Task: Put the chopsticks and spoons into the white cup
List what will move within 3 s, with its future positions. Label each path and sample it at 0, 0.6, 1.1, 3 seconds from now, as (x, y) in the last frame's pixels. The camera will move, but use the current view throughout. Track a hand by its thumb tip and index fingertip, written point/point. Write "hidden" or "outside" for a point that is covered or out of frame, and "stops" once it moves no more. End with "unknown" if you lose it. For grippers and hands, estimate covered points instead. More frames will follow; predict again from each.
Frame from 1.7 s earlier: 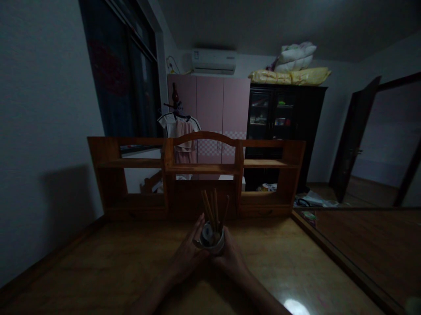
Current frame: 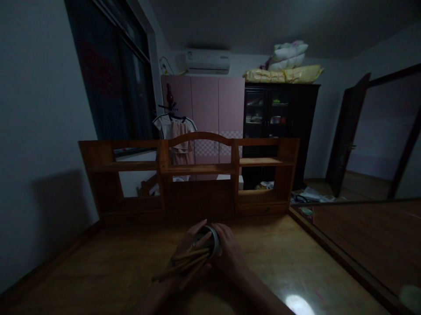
white cup: (207, 243) (208, 241) (210, 242) (216, 231)
bunch of chopsticks and spoons: (187, 262) (183, 268) (185, 270) (173, 248)
left hand: (209, 265)/(209, 236) (207, 265)/(204, 234) (207, 261)/(206, 233) (194, 238)/(196, 235)
right hand: (214, 250)/(211, 226) (222, 248)/(213, 225) (221, 249)/(213, 225) (226, 240)/(221, 217)

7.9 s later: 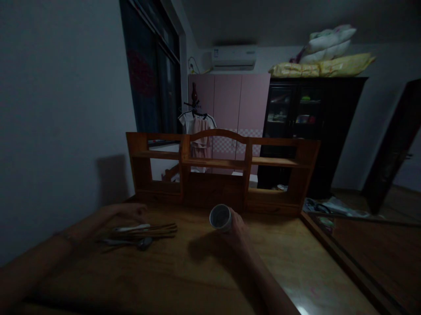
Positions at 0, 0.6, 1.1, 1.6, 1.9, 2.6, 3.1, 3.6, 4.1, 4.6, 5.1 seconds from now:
white cup: (222, 219) (231, 221) (221, 222) (153, 198) (159, 202) (164, 202) stops
right hand: (223, 230)/(228, 209) (226, 224)/(237, 206) (225, 224)/(228, 207) (224, 227)/(225, 207) (223, 228)/(223, 208) (228, 228)/(221, 218) (226, 224)/(223, 225) (222, 232)/(221, 230) (220, 228)/(223, 241) stops

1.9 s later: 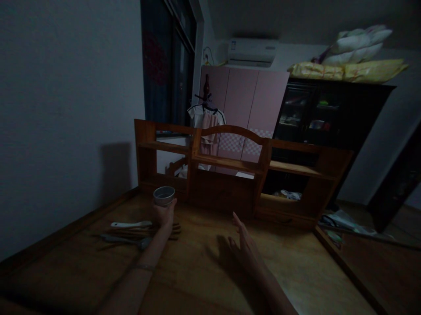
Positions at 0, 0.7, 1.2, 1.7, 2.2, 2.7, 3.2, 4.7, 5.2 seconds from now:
left hand: (176, 199)/(157, 198) (188, 197)/(168, 187) (211, 217)/(209, 227) (210, 216)/(202, 229) (210, 215)/(202, 228) (211, 215)/(203, 230) stops
right hand: (234, 238)/(237, 216) (239, 238)/(232, 226) (237, 233)/(233, 233) (232, 242)/(231, 239) (231, 238)/(232, 251) (231, 237)/(232, 251) (231, 237)/(231, 251) (231, 239)/(232, 253) (234, 235)/(236, 249)

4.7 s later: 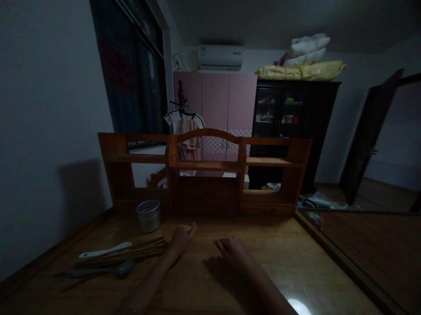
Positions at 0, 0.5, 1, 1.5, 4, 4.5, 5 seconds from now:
bunch of chopsticks and spoons: (116, 258) (116, 258) (116, 258) (116, 258) hidden hidden (186, 262)
white ceramic spoon: (107, 250) (107, 250) (107, 250) (107, 250) hidden hidden (180, 255)
left hand: (196, 223)/(192, 240) (195, 223)/(191, 240) (195, 224)/(190, 240) (181, 231)/(180, 237) unknown
right hand: (216, 241)/(220, 255) (220, 236)/(224, 249) (221, 234)/(226, 249) (231, 226)/(234, 241) (246, 220)/(244, 233) stops

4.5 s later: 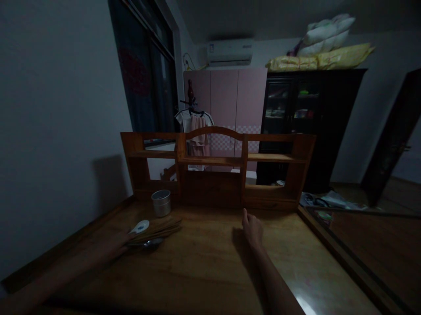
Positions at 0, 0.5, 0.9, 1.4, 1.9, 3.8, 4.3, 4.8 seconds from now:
white cup: (161, 203) (161, 203) (161, 203) (161, 203) (161, 203) (231, 206) (240, 206) (240, 208)
bunch of chopsticks and spoons: hidden (190, 240) (195, 245) (193, 250) (191, 251) stops
right hand: (245, 211)/(243, 223) (245, 211)/(243, 224) (230, 218)/(230, 225) (223, 234)/(225, 235) (223, 237)/(223, 234) (225, 222)/(232, 206) (236, 219)/(243, 209) unknown

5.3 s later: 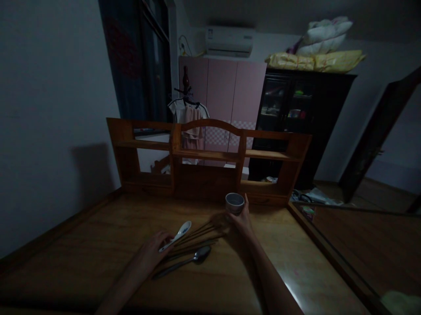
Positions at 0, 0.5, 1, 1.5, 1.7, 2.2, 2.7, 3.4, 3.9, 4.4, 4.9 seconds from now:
wooden chopstick: hidden hidden (181, 242) (174, 245) (174, 243) (188, 224) (190, 203) (190, 200) (197, 202) stops
wooden chopstick: hidden hidden hidden hidden hidden (193, 236) (217, 209) (196, 198) (199, 199) stops
left hand: (174, 244)/(175, 241) (185, 216)/(185, 217) (202, 213)/(203, 211) (201, 228)/(202, 223) (201, 222)/(202, 218) (190, 203)/(193, 200) (182, 196)/(182, 196) (190, 196)/(194, 194) (199, 206)/(201, 207) (200, 208)/(203, 206) (200, 210)/(202, 206)
right hand: (228, 212)/(244, 196) (235, 209)/(244, 196) (218, 233)/(214, 224) (222, 229)/(216, 228) (223, 227)/(218, 229) (222, 227)/(218, 228) (230, 195)/(229, 198) (201, 176)/(199, 175) (200, 179)/(201, 183) (198, 181)/(198, 183) (197, 183)/(199, 186)

